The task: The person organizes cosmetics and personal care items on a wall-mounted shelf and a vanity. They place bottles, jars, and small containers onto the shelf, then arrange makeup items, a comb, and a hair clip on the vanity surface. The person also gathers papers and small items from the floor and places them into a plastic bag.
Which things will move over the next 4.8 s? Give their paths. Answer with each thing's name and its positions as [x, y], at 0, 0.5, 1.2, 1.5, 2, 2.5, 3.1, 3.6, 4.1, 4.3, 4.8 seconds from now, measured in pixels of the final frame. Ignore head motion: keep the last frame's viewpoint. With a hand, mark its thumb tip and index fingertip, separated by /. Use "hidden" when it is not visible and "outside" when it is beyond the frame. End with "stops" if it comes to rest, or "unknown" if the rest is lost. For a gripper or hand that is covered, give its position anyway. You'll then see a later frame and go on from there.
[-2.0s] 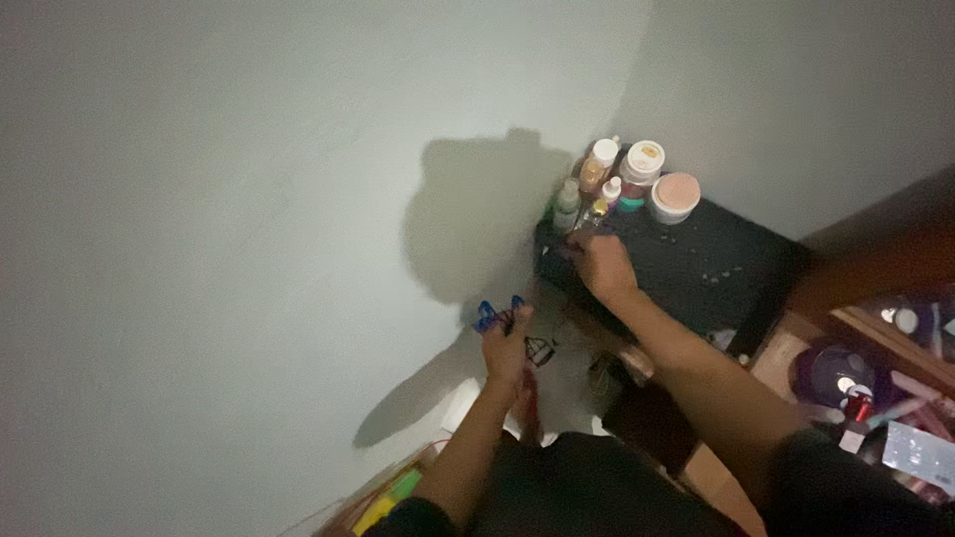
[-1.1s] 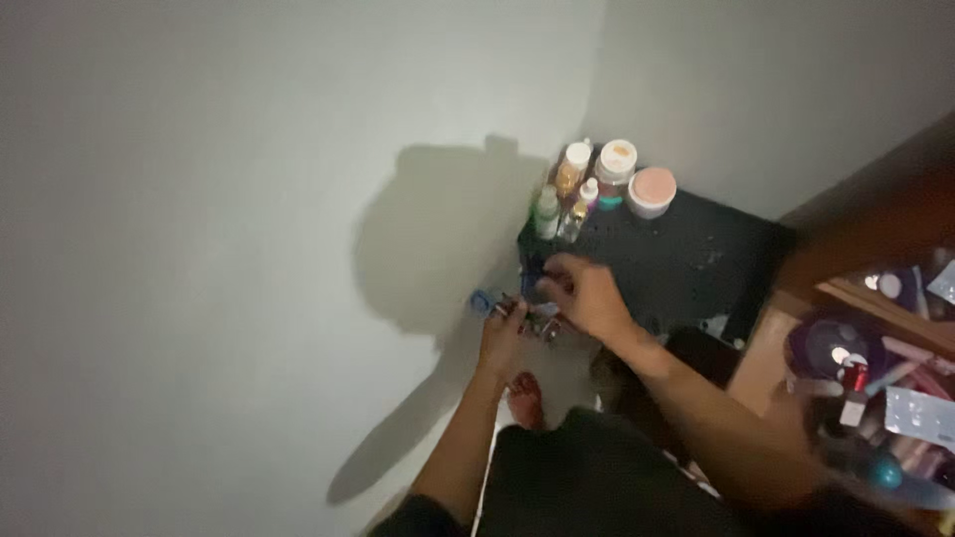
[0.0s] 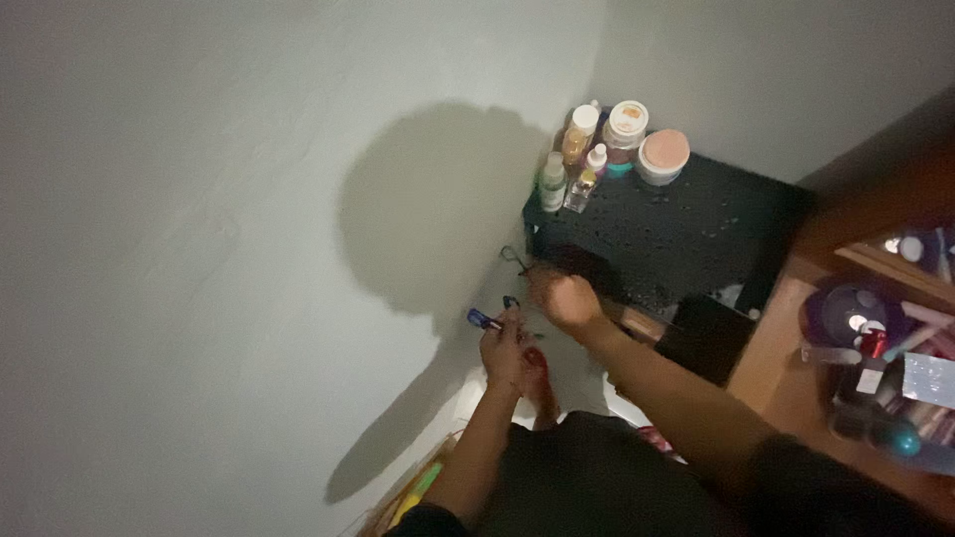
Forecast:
metal eyelash curler: [516, 261] [517, 258] [499, 285] [499, 285] [499, 285] [499, 285] [499, 285] [499, 285] hidden hidden hidden
small blue-handled scissors: [512, 307] [516, 317] [521, 310] [543, 281] [527, 267] hidden hidden hidden hidden hidden hidden
small blue grooming tool: [482, 319] [487, 328] [501, 312] [502, 330] [509, 316] [524, 289] hidden hidden hidden hidden hidden
small clear bottle: [828, 355] [828, 355] [828, 355] [828, 355] [828, 355] [828, 355] [828, 355] [753, 293] [693, 243] [549, 244] [500, 247]
left hand: [510, 318]/[518, 316] [518, 325]/[523, 336] [516, 316]/[523, 329] [499, 321]/[502, 323] [518, 305]/[522, 305] [518, 289]/[521, 282] [543, 298]/[526, 309] [727, 342]/[721, 315] [646, 288]/[646, 263] [546, 286]/[538, 263] [505, 297]/[499, 275]
right hand: [542, 296]/[544, 286] [548, 281]/[547, 274] [534, 322]/[530, 314] [555, 299]/[552, 305] [536, 325]/[536, 303] [540, 290]/[540, 286] [599, 326]/[598, 317] [738, 316]/[736, 312] [684, 246]/[690, 229] [553, 247]/[553, 226] [508, 254]/[504, 243]

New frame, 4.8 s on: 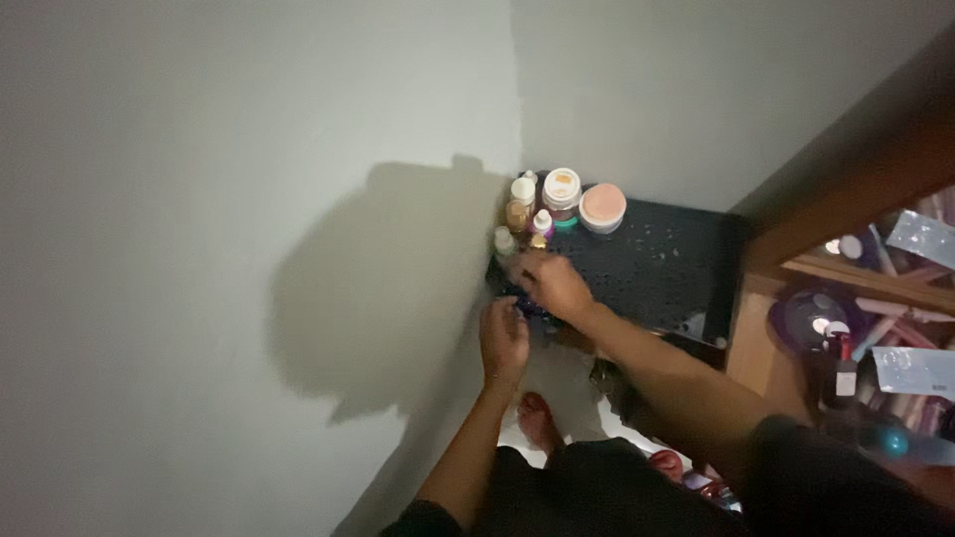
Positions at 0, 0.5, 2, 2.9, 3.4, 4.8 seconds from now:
bottle with teal cap: [889, 440] [889, 440] [555, 240] [541, 257] stops
pale blue bottle: [931, 452] [931, 452] [572, 211] [582, 212] stops
dark bottle with red cap: [843, 367] [843, 367] [843, 367] [843, 367] [796, 297] [566, 221]
left hand: [520, 321]/[512, 300] [587, 319]/[583, 305] [553, 259]/[527, 227] [600, 298]/[580, 266] [753, 345]/[738, 311] [561, 266]/[562, 251]
right hand: [521, 278]/[517, 268] [596, 302]/[596, 293] [571, 221]/[564, 191] [658, 285]/[668, 250] [770, 321]/[793, 311] [562, 243]/[578, 222]

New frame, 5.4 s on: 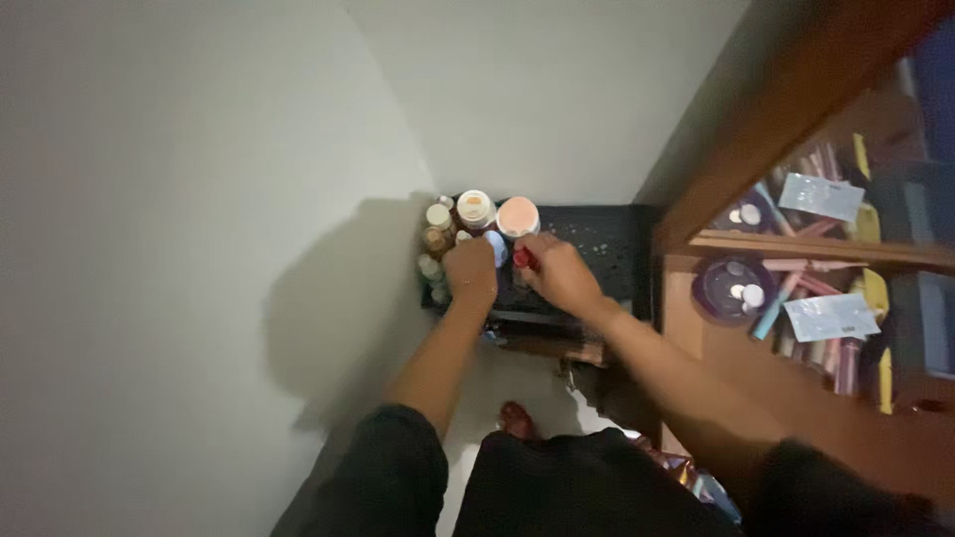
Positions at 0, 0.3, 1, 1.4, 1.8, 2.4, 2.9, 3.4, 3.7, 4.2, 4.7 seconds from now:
clear perfume bottle with gold cap: [481, 286] [481, 286] [481, 286] [499, 292] [490, 271] [480, 325] stops
bottle with teal cap: [461, 305] [461, 305] [481, 289] [473, 294] [465, 316] [453, 346] stops
dark bottle with red cap: [522, 260] [518, 250] [474, 258] [450, 318] stops
light blue rectangular tray: [936, 325] [936, 325] [936, 325] [936, 325] [936, 325] [936, 325] [874, 302] [886, 296] [646, 296] [579, 298] [595, 279]
left hand: [485, 250]/[485, 253] [498, 271]/[499, 277] [490, 300]/[469, 279] [480, 305]/[463, 271] [479, 299]/[467, 268] [723, 330]/[739, 306] [823, 385]/[827, 366] [800, 330]/[775, 316] [611, 303]/[589, 297] [553, 326]/[549, 296] [615, 319]/[597, 280]
right hand: [523, 269]/[522, 248] [514, 267]/[512, 243] [477, 271]/[461, 246] [505, 291]/[516, 263] [492, 281]/[502, 266] [735, 291]/[740, 281] [894, 324]/[902, 316] [920, 317]/[919, 324] [672, 319]/[676, 312] [612, 310]/[613, 296] [681, 323]/[675, 329]

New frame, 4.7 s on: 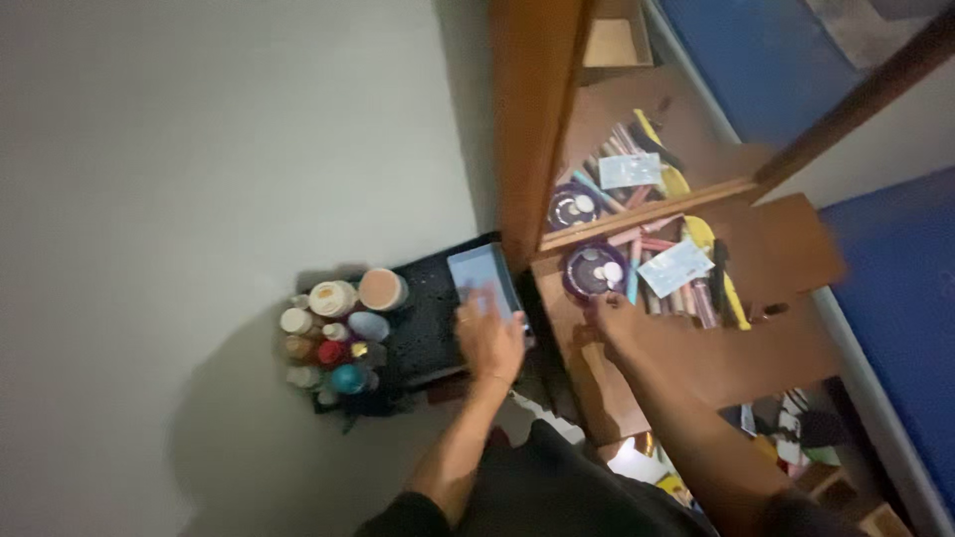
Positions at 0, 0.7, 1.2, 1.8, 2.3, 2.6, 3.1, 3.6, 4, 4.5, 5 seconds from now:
light blue rectangular tray: [483, 283] [532, 288] stops
round purple container: [594, 273] [604, 254] [455, 312] [439, 336] [451, 338] [506, 324] stops
small dark nail polish bottle: [771, 310] [771, 310] [771, 310] [771, 310] [771, 310] [771, 310] [775, 310] [779, 309] [722, 273] [456, 318] [441, 329]
left hand: [517, 315]/[489, 282] [589, 279]/[567, 271] [460, 339]/[454, 348] [439, 353]/[430, 369] [431, 350]/[426, 369] [594, 321]/[577, 333] [722, 342]/[714, 325] [709, 331]/[705, 314] [669, 309]/[670, 287] [470, 351]/[438, 329] [471, 364]/[441, 334]
right hand: [593, 294]/[591, 300] [621, 268]/[633, 239] [483, 300]/[463, 267] [474, 314]/[480, 288] [476, 316]/[485, 286] [698, 269]/[699, 252] [758, 288]/[757, 284] [783, 289]/[786, 284] [726, 271]/[722, 269] [458, 324]/[450, 316] [445, 334]/[439, 313]

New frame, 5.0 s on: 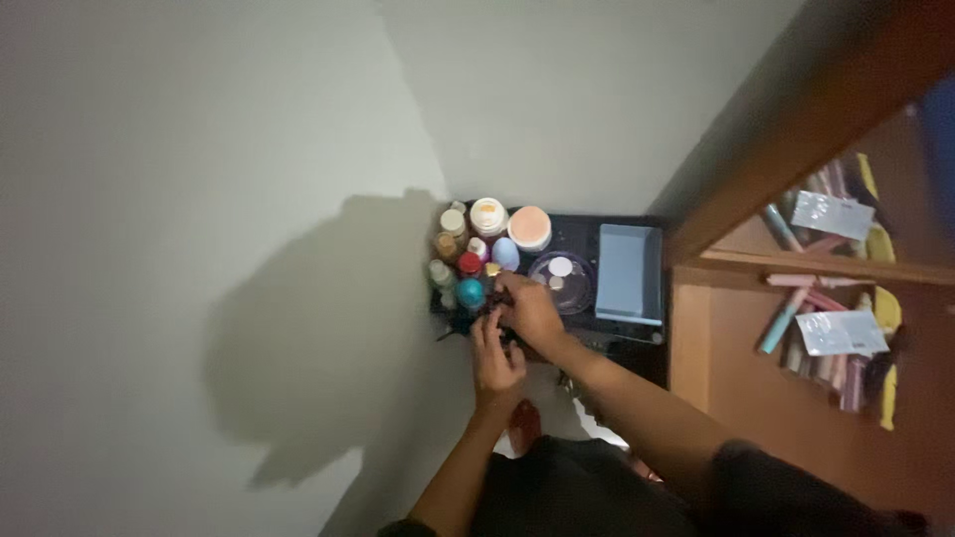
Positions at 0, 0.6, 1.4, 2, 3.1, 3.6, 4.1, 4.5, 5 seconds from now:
light blue rectangular tray: [628, 273] [579, 267] [585, 271] [614, 283] [598, 279] stops
black makeup tube: [814, 339] [814, 339] [814, 339] [800, 331] [717, 319] [576, 283] [546, 286] [544, 296] [544, 296]
left hand: [514, 346]/[495, 309] [542, 320]/[531, 306] [537, 291]/[529, 264] [598, 303]/[573, 281] [705, 347]/[703, 334] [559, 331]/[554, 310] [554, 336]/[554, 327] [541, 322]/[541, 318] [543, 328]/[539, 337]
right hand: [500, 309]/[501, 288] [554, 326]/[568, 327] [785, 312]/[810, 311] [807, 305]/[814, 316] [716, 316]/[720, 329] [568, 268]/[583, 265] [554, 307]/[571, 282] [552, 321]/[557, 298] [719, 312]/[718, 304]

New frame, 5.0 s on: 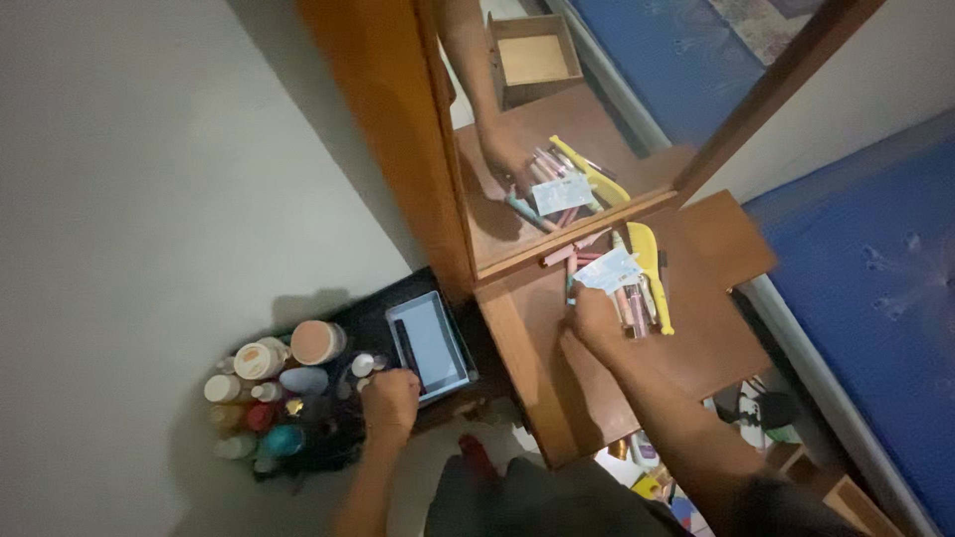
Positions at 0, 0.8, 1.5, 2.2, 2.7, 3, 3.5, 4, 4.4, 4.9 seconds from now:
beige makeup tube: [585, 326] [582, 337] [519, 352] [440, 370] stops
pale pink makeup tube: [563, 254] [563, 254] [563, 254] [569, 284] [576, 303] [435, 355] [438, 362] stops
left hand: [411, 379]/[411, 389] [552, 334]/[549, 321] [433, 363]/[438, 323] [559, 314]/[541, 305] [555, 342]/[552, 327] [425, 379]/[417, 353] [435, 393]/[424, 331] [430, 370]/[416, 348] [412, 368]/[394, 356] [571, 331]/[560, 292]
right hand: [571, 301]/[570, 293] [576, 361]/[574, 358] [448, 375]/[454, 351] [581, 247]/[579, 254] [592, 281]/[585, 286] [440, 328]/[449, 327] [449, 351]/[455, 344] [502, 342]/[503, 333] [653, 313]/[661, 303] [659, 308]/[663, 303]

